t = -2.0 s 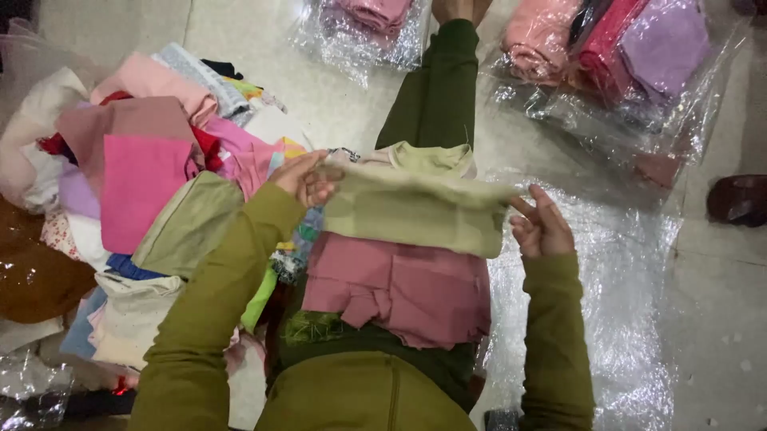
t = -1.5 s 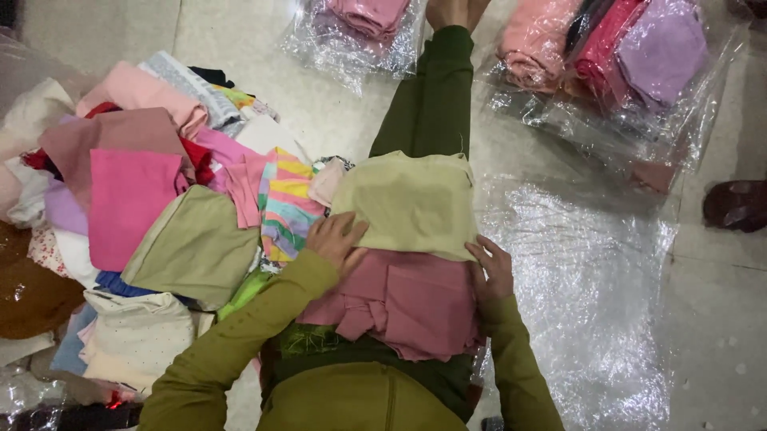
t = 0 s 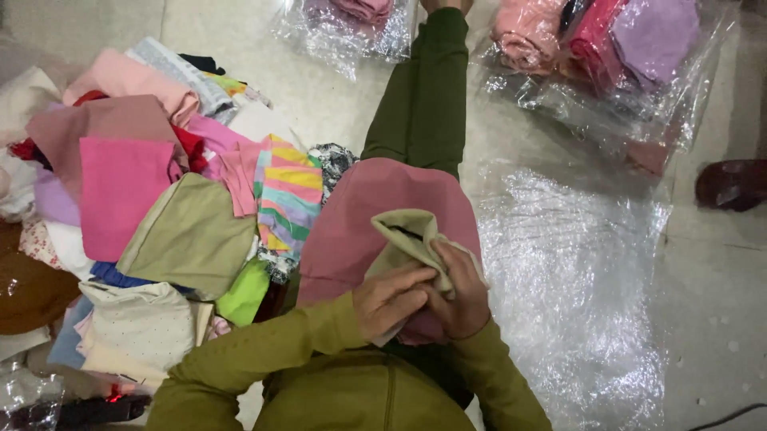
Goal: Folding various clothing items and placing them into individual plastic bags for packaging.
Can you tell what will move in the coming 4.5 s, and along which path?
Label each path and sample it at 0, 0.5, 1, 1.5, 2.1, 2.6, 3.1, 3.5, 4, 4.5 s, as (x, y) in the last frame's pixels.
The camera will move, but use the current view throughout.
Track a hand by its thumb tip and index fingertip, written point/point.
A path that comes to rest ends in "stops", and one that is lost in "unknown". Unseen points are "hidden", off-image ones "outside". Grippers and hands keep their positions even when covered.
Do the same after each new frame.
light green garment with pale pink part: (410, 249) (450, 244) (403, 215) (412, 222) (408, 217) (407, 217) (403, 213) (406, 215) (417, 216) (405, 221)
clear plastic bag: (569, 293) (569, 293) (569, 293) (569, 293) (569, 293) (569, 293) (569, 293) (569, 303) (621, 256) (457, 187)
left hand: (415, 287)/(435, 269) (412, 186)/(396, 191) (369, 249)/(364, 248) (433, 229)/(430, 191) (431, 228)/(424, 186) (435, 265)/(433, 223) (431, 269)/(426, 248) (435, 269)/(427, 237) (446, 249)/(434, 248) (461, 139)/(433, 79)
right hand: (417, 277)/(433, 239) (511, 234)/(505, 219) (432, 262)/(424, 252) (451, 206)/(460, 203) (465, 206)/(474, 209) (467, 208)/(480, 195) (407, 229)/(409, 207) (509, 282)/(517, 291) (538, 265)/(536, 264) (452, 272)/(451, 276)

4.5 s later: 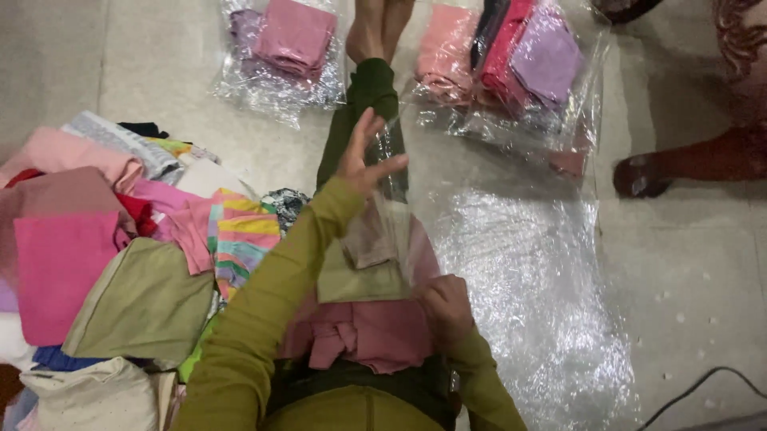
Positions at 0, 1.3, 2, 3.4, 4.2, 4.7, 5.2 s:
light green garment with pale pink part: (366, 249) (357, 245) (347, 247) (360, 245) (354, 246) (477, 254) (403, 269)
clear plastic bag: (401, 210) (345, 178) (337, 182) (348, 176) (339, 184) (341, 183) (353, 178)
left hand: (406, 167)/(374, 118) (365, 228)/(365, 210) (318, 226)/(323, 202) (347, 238)/(339, 212) (351, 235)/(344, 214) (364, 244)/(368, 226) (375, 244)/(374, 229)
right hand: (415, 291)/(415, 296) (398, 217)/(418, 197) (388, 219)/(377, 209) (421, 190)/(405, 181) (361, 240)/(381, 198) (483, 258)/(513, 229) (423, 263)/(436, 237)

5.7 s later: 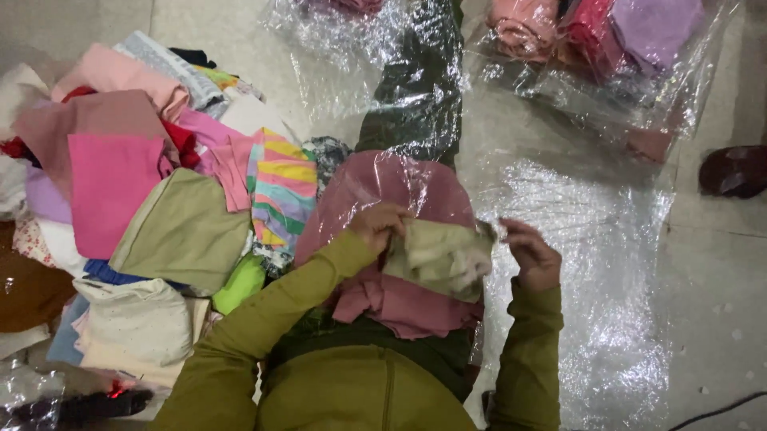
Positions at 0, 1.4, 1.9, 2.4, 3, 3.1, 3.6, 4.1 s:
light green garment with pale pink part: (441, 255) (532, 280) (453, 265) (429, 242) (412, 261) (411, 261) (452, 237) (449, 161)
clear plastic bag: (389, 138) (439, 149) (484, 127) (478, 148) (480, 191) (480, 191) (454, 151) (447, 183)
left hand: (390, 235)/(405, 233) (407, 179)/(425, 174) (403, 217)/(415, 211) (397, 241)/(404, 242) (433, 186)/(460, 180) (432, 187)/(449, 181) (442, 202)/(451, 176) (436, 305)/(469, 271)
right hand: (504, 247)/(498, 246) (491, 279)/(482, 252) (472, 251)/(448, 237) (423, 237)/(442, 188) (413, 255)/(417, 222) (414, 256)/(417, 230) (471, 233)/(463, 221) (471, 183)/(453, 178)

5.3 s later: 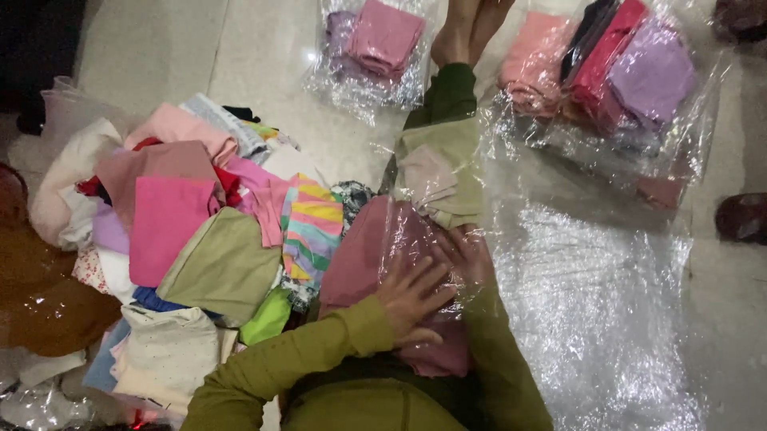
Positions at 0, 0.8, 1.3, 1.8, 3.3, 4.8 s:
light green garment with pale pink part: (440, 174) (427, 155) (424, 159) (413, 165) (433, 231) (400, 225)
clear plastic bag: (443, 215) (436, 217) (416, 226) (462, 204) (426, 238) (398, 236)
left hand: (436, 336)/(450, 286) (374, 149)/(375, 155) (339, 200)/(349, 183) (356, 126)/(365, 104) (447, 227)/(449, 203) (364, 190)/(363, 185)
right hand: (461, 265)/(452, 225) (510, 237)/(511, 227) (520, 238)/(513, 221) (589, 180)/(589, 166) (506, 252)/(520, 238) (439, 186)/(447, 172)

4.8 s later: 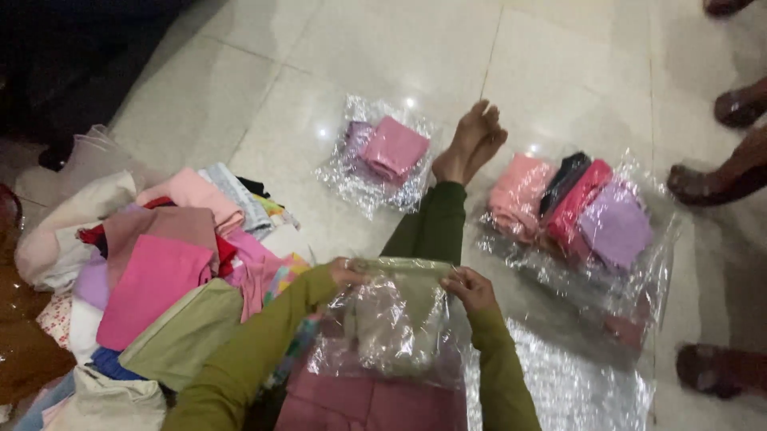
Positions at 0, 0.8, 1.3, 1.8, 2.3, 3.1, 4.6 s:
light green garment with pale pink part: (398, 314) (409, 154) stops
clear plastic bag: (393, 323) (401, 163) stops
hot pink shorts: (151, 285) (151, 285) (127, 300) (111, 318) outside (427, 350) (443, 332)
left hand: (368, 270)/(367, 264) (392, 261)/(389, 241) (191, 274)/(167, 260) (171, 252)/(158, 246) (207, 262)/(205, 257) (417, 295)/(404, 303) (432, 315)/(435, 296)
right hand: (443, 283)/(451, 270) (403, 310)/(392, 312) (401, 335)/(394, 325) (406, 332)/(399, 320) (411, 327)/(401, 312) (446, 340)/(454, 321) (470, 383)/(482, 365)

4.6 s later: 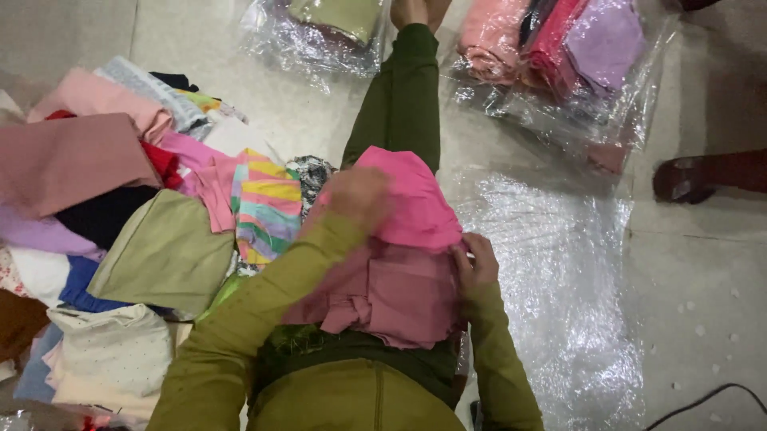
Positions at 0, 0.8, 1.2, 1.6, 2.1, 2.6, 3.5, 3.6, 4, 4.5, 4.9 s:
hot pink shorts: (405, 200) (523, 138) (447, 224) (412, 230) (423, 234) (439, 212) (408, 207) (407, 207) (404, 214) (410, 208) (414, 201)
clear plastic bag: (551, 287) (551, 287) (551, 287) (551, 287) (551, 287) (551, 287) (551, 287) (551, 287) (551, 287) (542, 307) (551, 282)
left hand: (402, 196)/(401, 176) (454, 84)/(475, 66) (369, 188)/(378, 177) (360, 307)/(389, 271) (377, 283)/(383, 276) (374, 219)/(369, 227) (338, 214)/(327, 210) (332, 215)/(322, 203) (333, 208)/(321, 190) (419, 241)/(418, 203) (420, 236)/(420, 196)
right hand: (445, 248)/(455, 230) (577, 153)/(586, 140) (411, 295)/(406, 277) (466, 318)/(461, 284) (462, 329)/(467, 304) (496, 195)/(499, 186) (383, 271)/(392, 227) (367, 260)/(366, 222) (344, 256)/(347, 231) (502, 273)/(510, 280) (542, 281)/(541, 276)

